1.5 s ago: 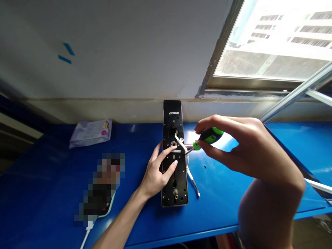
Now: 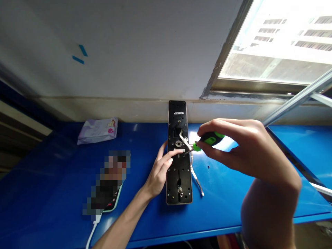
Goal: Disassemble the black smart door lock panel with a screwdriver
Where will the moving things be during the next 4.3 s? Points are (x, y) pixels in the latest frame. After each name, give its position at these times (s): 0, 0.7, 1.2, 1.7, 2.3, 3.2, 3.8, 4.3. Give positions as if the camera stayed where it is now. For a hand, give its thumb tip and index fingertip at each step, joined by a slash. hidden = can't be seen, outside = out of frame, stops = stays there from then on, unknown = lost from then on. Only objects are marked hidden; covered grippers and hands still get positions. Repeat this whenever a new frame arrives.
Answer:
green and black screwdriver: (207, 140) (183, 159) (180, 163) (181, 173) (183, 176) (184, 176) (183, 182) (185, 173)
left hand: (170, 158)/(182, 153) (165, 169)/(171, 170) (165, 171)/(171, 172) (175, 182)/(175, 169) (178, 182)/(176, 167) stops
right hand: (202, 144)/(200, 140) (175, 163)/(175, 160) (174, 167)/(169, 164) (159, 171)/(165, 170) (159, 179)/(159, 169) (171, 176)/(155, 168) (175, 184)/(152, 178) (177, 177)/(154, 161)

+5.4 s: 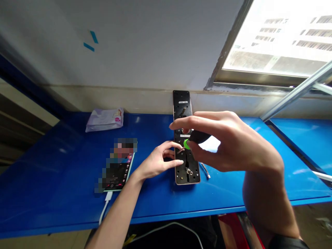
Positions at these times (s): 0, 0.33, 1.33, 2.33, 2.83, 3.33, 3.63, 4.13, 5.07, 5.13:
green and black screwdriver: (197, 138) (198, 140) (201, 137) (199, 135) (200, 136) (200, 135) (200, 134) (199, 133) (246, 124) (251, 122)
left hand: (184, 163)/(182, 150) (184, 163)/(182, 150) (184, 163)/(182, 149) (184, 162)/(182, 149) (184, 163)/(182, 149) (184, 162)/(182, 150) (184, 162)/(181, 149) (183, 160)/(181, 151) (200, 148)/(203, 148) (204, 146)/(206, 150)
right hand: (186, 146)/(170, 129) (187, 142)/(174, 138) (187, 140)/(178, 135) (187, 139)/(173, 130) (188, 141)/(174, 132) (189, 140)/(177, 134) (184, 143)/(176, 131) (190, 137)/(171, 121) (238, 130)/(220, 110) (242, 128)/(225, 110)

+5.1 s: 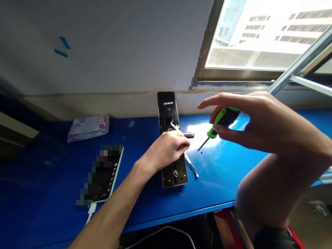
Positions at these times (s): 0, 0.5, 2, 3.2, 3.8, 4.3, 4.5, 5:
green and black screwdriver: (222, 121) (246, 113) (196, 116) (189, 123) (189, 120) (190, 121) (194, 122) (194, 123)
left hand: (189, 147)/(192, 150) (199, 149)/(203, 152) (165, 137)/(162, 126) (171, 143)/(177, 140) (177, 148)/(176, 137) stops
right hand: (215, 127)/(198, 111) (237, 119)/(225, 101) (190, 122)/(181, 115) (178, 123)/(175, 122) (177, 123)/(170, 118) (178, 124)/(168, 119) (179, 121)/(170, 121) (180, 120)/(174, 120)

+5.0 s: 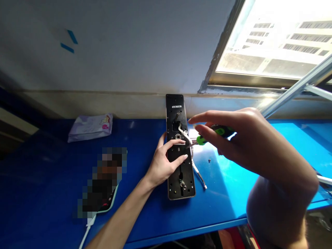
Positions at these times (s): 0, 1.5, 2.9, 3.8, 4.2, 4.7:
green and black screwdriver: (216, 133) (219, 137) (217, 141) (220, 138) (220, 140) (220, 135)
right hand: (199, 129)/(190, 128) (208, 139)/(199, 138) (208, 139)/(186, 125) (205, 138)/(194, 123) (209, 137)/(191, 129) (208, 127)/(190, 117)

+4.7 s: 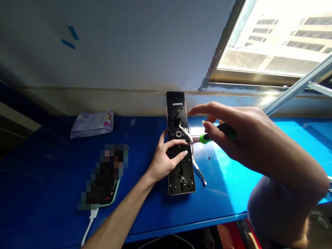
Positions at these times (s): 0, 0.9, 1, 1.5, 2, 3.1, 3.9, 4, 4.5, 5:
green and black screwdriver: (219, 131) (217, 129) (218, 127) (215, 138) (215, 132) (213, 127) stops
right hand: (207, 124)/(190, 114) (200, 122)/(199, 114) (195, 119)/(197, 116) (202, 134)/(195, 137) (199, 128)/(194, 132) (200, 128)/(189, 107) (203, 127)/(189, 110) (199, 128)/(189, 112) (203, 130)/(189, 106) (204, 129)/(189, 105)

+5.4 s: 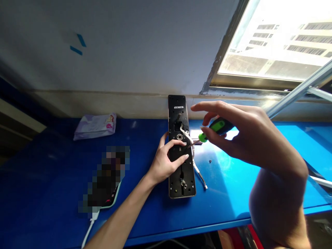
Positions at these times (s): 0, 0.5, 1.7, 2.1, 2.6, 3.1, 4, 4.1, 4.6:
right hand: (206, 130)/(191, 110) (200, 129)/(191, 118) (206, 131)/(190, 113) (202, 130)/(192, 120) (204, 132)/(190, 118) (207, 133)/(191, 117) (202, 134)/(190, 119) (198, 134)/(192, 121) (204, 130)/(194, 121)

